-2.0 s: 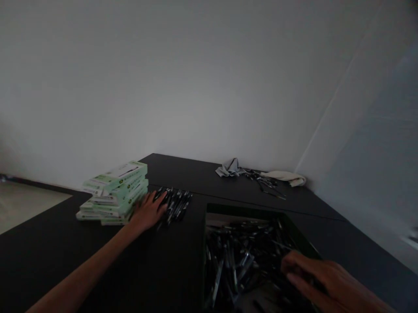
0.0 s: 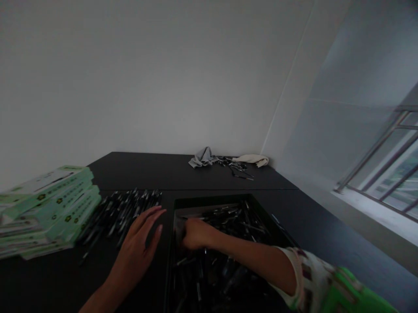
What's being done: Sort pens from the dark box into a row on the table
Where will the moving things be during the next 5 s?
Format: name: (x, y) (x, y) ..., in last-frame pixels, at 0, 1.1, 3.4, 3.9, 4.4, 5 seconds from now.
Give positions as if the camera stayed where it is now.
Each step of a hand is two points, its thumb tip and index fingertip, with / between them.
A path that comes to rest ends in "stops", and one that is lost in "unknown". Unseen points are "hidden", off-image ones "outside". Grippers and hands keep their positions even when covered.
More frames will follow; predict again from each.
black pen with silver tip: hidden hidden (186, 237) (189, 235) (211, 218) (186, 226)
right hand: (180, 252)/(183, 245) (191, 239)/(190, 232) (181, 246)/(177, 247) (180, 246)/(180, 248) (207, 218)/(211, 224) (179, 237)/(184, 234)

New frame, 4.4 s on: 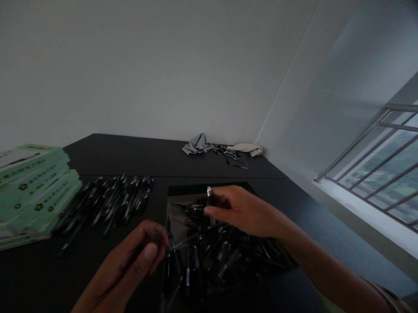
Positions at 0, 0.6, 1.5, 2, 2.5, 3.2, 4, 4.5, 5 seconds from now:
black pen with silver tip: (210, 207) (182, 216) (161, 210) (162, 211) (167, 214) stops
clear pen barrel: hidden hidden hidden (212, 193) (226, 205) hidden hidden hidden hidden
right hand: (206, 207)/(210, 213) (175, 228)/(180, 224) (199, 237)/(196, 242) (202, 208)/(200, 209) (215, 205)/(222, 214) (241, 212)/(241, 213) (219, 213)/(212, 210) (215, 203)/(219, 208) (209, 213)/(208, 211)

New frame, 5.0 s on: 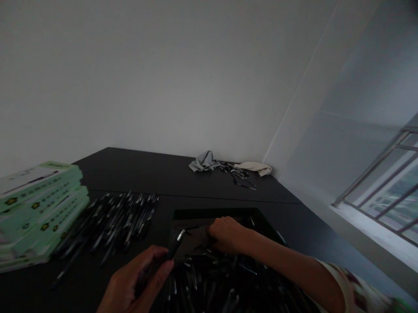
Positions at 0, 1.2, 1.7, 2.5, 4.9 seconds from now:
thin clear pen tube: hidden (234, 215) (248, 236) hidden hidden
right hand: (217, 244)/(215, 241) (230, 214)/(230, 219) (241, 225)/(241, 225) (206, 253)/(199, 250) (214, 262)/(207, 260)

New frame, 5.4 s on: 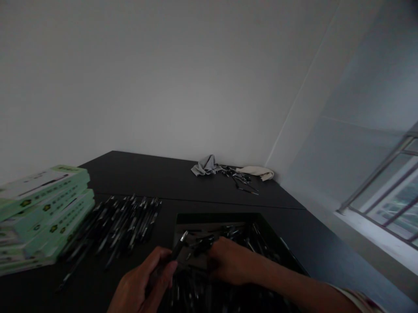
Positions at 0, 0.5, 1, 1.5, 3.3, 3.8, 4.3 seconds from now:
black and clear pen cap: hidden hidden hidden hidden hidden (116, 277) (165, 273)
black pen with silver tip: (176, 250) (176, 253) (185, 274) (181, 259) hidden (109, 223) (164, 235)
black ink refill: hidden (223, 241) (208, 288) (171, 293) hidden outside hidden
left hand: (178, 255)/(177, 250) (173, 270)/(177, 272) (178, 304)/(192, 276) (170, 305)/(183, 289) (152, 240)/(156, 254) (115, 221)/(112, 232) (165, 231)/(168, 236)
right hand: (214, 281)/(210, 281) (229, 262)/(228, 266) outside outside outside/(152, 302) outside (241, 267)/(240, 269)

